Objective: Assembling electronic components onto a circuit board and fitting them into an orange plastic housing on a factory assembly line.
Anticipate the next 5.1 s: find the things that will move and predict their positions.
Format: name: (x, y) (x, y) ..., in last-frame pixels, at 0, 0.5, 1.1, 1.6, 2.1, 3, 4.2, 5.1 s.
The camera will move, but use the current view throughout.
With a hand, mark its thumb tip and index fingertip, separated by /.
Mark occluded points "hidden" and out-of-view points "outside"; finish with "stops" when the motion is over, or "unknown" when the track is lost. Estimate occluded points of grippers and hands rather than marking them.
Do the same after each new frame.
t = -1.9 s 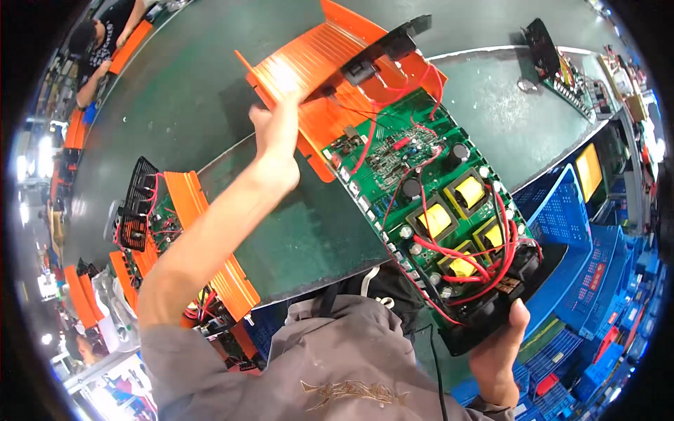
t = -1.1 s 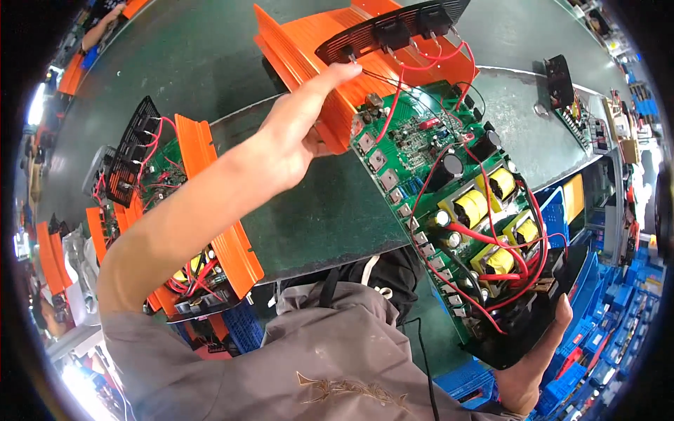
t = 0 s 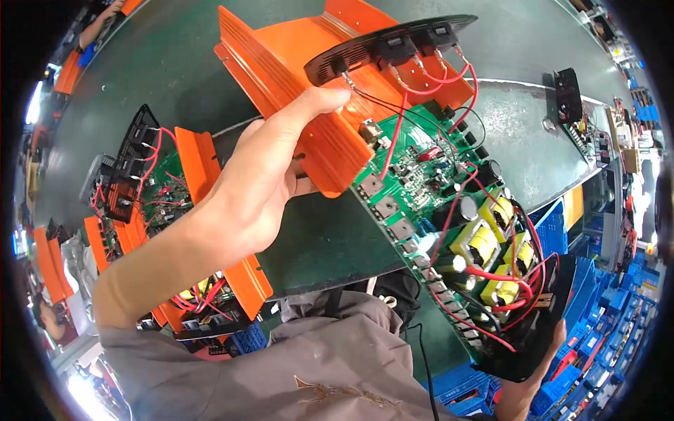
green circuit board with black end panels: (458, 210) (437, 219) (432, 224) (424, 228) (419, 239) hidden hidden (387, 266)
orange ribbed housing: (332, 89) (293, 75) (307, 102) (294, 100) (296, 119) (367, 90) (359, 83) (312, 82)
left hand: (349, 102)/(349, 120) (256, 107)/(300, 116) (145, 235)/(233, 187) (185, 293)/(219, 187) outside/(407, 3) (378, 28)/(357, 41) (372, 58)/(330, 56) (377, 23)/(341, 45)
right hand: (562, 325)/(537, 290) (540, 304)/(511, 281) (519, 322)/(497, 293) (494, 336)/(484, 292) (497, 328)/(472, 297) unknown

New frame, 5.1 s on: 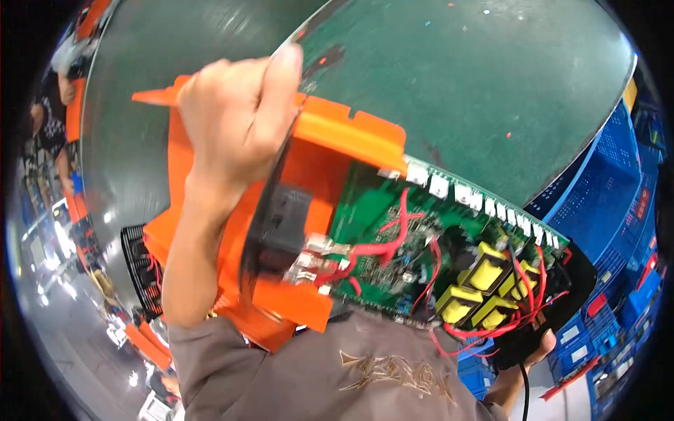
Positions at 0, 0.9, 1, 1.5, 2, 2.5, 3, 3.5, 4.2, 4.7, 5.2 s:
green circuit board with black end panels: (437, 258) (451, 238) (447, 235) (443, 240) (447, 248) (503, 242) (499, 236) (487, 242) (486, 249) (526, 271) (523, 273)
orange ribbed housing: (269, 200) (272, 197) (262, 193) (262, 189) (259, 181) (227, 147) (231, 210) (232, 241) (306, 168) stops
left hand: (294, 50)/(273, 102) (317, 87)/(304, 80) (296, 100)/(291, 84) (289, 83)/(263, 83) (275, 63)/(260, 61) (220, 62)/(189, 68) (240, 114)/(195, 118) (242, 155)/(213, 153) (496, 225)/(481, 145) (497, 185)/(461, 173) (491, 233)/(487, 184)
right hand: (552, 333)/(538, 287) (547, 304)/(521, 275) (543, 303)/(517, 272) (527, 307)/(518, 263) (522, 329)/(514, 279) (524, 354)/(522, 311) (525, 349)/(524, 306) (528, 343)/(518, 309) (522, 357)/(521, 310) (527, 361)/(527, 303) (521, 353)/(524, 303)

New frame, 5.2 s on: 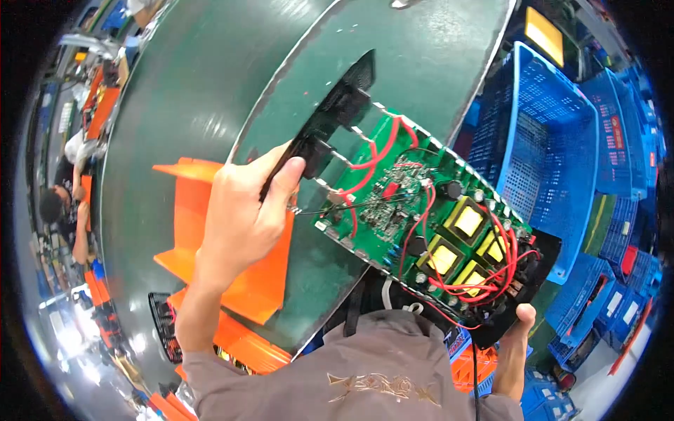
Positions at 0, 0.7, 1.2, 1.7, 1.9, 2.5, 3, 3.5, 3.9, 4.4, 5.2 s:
green circuit board with black end panels: (427, 210) (428, 228) (427, 233) (424, 222) (421, 223) (418, 221) (422, 232) (417, 219) (416, 222) (413, 218) (410, 235)
left hand: (297, 163)/(303, 149) (289, 198)/(285, 173) (281, 204)/(277, 187) (286, 204)/(279, 183) (287, 202)/(283, 181) (275, 204)/(269, 183) (263, 237)/(258, 220) (259, 242)/(246, 223) (259, 253)/(246, 234) (256, 242)/(243, 223) (306, 240)/(217, 236)
right hand: (517, 310)/(504, 264) (526, 294)/(511, 252) (527, 293)/(516, 258) unknown

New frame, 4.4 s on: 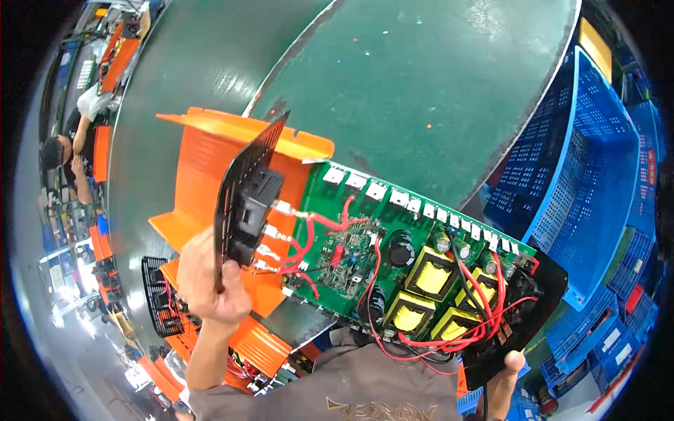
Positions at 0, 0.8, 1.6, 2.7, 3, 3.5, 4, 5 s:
green circuit board with black end panels: (400, 261) (395, 276) (395, 300) (411, 317) (411, 317) (413, 315) (378, 240) (376, 230)
orange ribbed housing: (232, 200) (232, 200) (289, 203) (347, 222) (348, 226) (348, 225) (343, 225) (382, 220)
left hand: (231, 257)/(223, 233) (285, 260)/(196, 242) (262, 279)/(217, 264) (316, 304)/(278, 284) (311, 309)/(271, 290) (303, 311)/(275, 281) (294, 302)/(273, 278) (375, 314)/(359, 305)
right hand: (500, 345)/(505, 286) (502, 359)/(497, 284) (487, 367)/(513, 298) (452, 361)/(456, 360) (451, 393)/(457, 398) (456, 368)/(461, 373) (475, 384)/(516, 323) (467, 197)/(445, 156)

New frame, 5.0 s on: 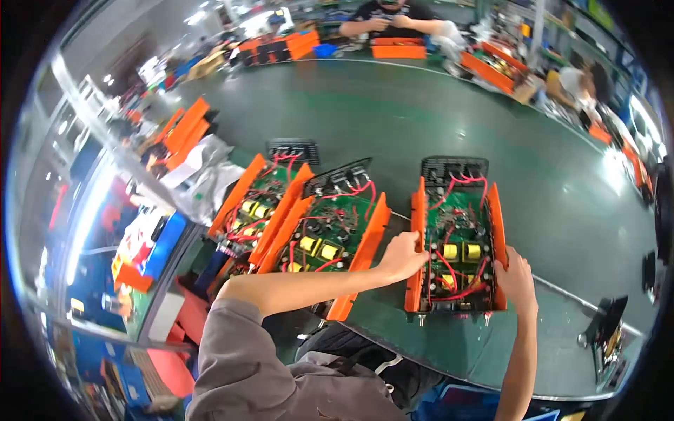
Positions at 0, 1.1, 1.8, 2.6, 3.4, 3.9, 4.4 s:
green circuit board with black end panels: (458, 242) (271, 166) (255, 198) (245, 199) (239, 195) (237, 187) (241, 185)
orange ribbed housing: (458, 247) (272, 171) (261, 202) (252, 204) (250, 201) (249, 195) (253, 195)
left hand: (422, 252)/(418, 245) (224, 151)/(221, 156) (223, 182)/(238, 170) (224, 270)/(235, 266) (230, 263)/(234, 254) (218, 254)/(222, 251) (198, 263)/(203, 258)
right hand: (499, 263)/(507, 249) (309, 157)/(315, 155) (277, 204)/(283, 196) (262, 218)/(289, 188) (262, 225)/(289, 192) (252, 220)/(278, 191) (251, 229)/(280, 191)

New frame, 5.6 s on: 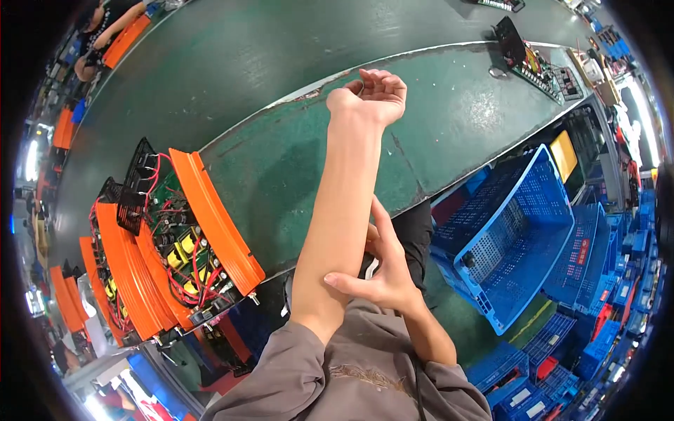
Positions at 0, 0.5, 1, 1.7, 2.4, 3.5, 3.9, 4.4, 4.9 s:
left hand: (359, 70)/(359, 80) (364, 85)/(362, 78) (365, 86)/(362, 79) (394, 34)/(403, 37) (413, 71)/(416, 80) (403, 67)/(403, 75) (417, 88)/(415, 92) (432, 93)/(431, 96) outside
right hand: (324, 276)/(368, 203) (337, 248)/(358, 183) (383, 143)/(359, 146) (337, 193)/(360, 163) (463, 149)/(465, 142) (461, 141)/(462, 138) (458, 161)/(460, 155) (465, 161)/(465, 163) (458, 144)/(454, 143)

